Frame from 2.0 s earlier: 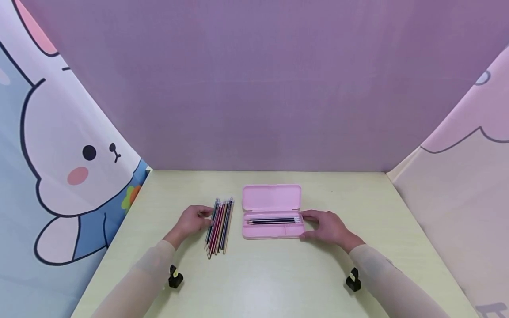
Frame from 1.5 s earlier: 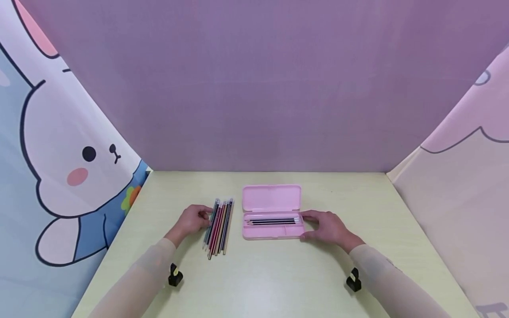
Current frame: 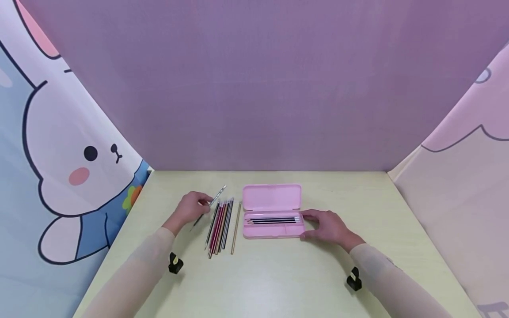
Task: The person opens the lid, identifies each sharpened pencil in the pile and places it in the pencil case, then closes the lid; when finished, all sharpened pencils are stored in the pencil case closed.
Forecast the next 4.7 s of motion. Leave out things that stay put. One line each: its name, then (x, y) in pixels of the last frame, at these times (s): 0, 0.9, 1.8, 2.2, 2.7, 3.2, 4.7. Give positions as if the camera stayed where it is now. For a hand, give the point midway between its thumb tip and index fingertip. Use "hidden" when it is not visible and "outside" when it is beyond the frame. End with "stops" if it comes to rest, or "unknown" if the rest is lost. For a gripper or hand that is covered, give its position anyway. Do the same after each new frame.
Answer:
light blue striped pencil: (209, 206) (268, 209) (276, 215) stops
left hand: (209, 205) (265, 211) (272, 215) (272, 216) (272, 217) (245, 207) (211, 219)

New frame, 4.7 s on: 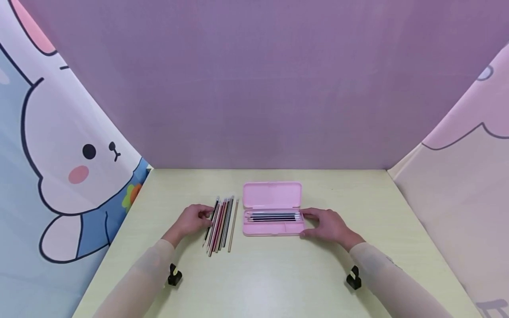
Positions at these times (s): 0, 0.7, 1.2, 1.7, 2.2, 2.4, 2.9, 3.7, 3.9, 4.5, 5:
black striped pencil: (211, 222) (207, 218) (205, 211) (239, 203) (266, 207) (273, 212) (278, 218) (273, 220) stops
left hand: (212, 217) (206, 213) (207, 207) (241, 201) (264, 209) (270, 214) (274, 219) (270, 216) (265, 212) (232, 208) (213, 215)

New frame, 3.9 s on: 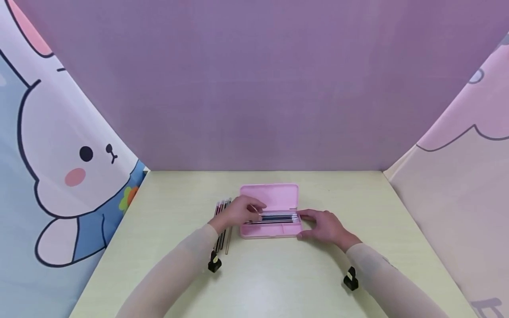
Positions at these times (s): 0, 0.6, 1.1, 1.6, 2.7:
red striped pencil: (214, 222) (214, 222) (214, 222) (214, 222) (200, 226)
left hand: (262, 213) (229, 209) (210, 217) (212, 219) (208, 216)

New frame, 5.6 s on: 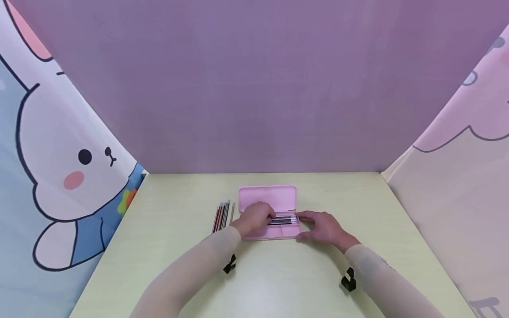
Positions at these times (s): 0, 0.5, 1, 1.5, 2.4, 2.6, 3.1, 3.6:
left hand: (272, 220) (246, 202) (233, 198) (240, 201) (241, 207) (241, 206) (242, 220) (245, 224)
right hand: (295, 226) (297, 220) (298, 203) (299, 201) (298, 208) (299, 210) (297, 219) (295, 224)

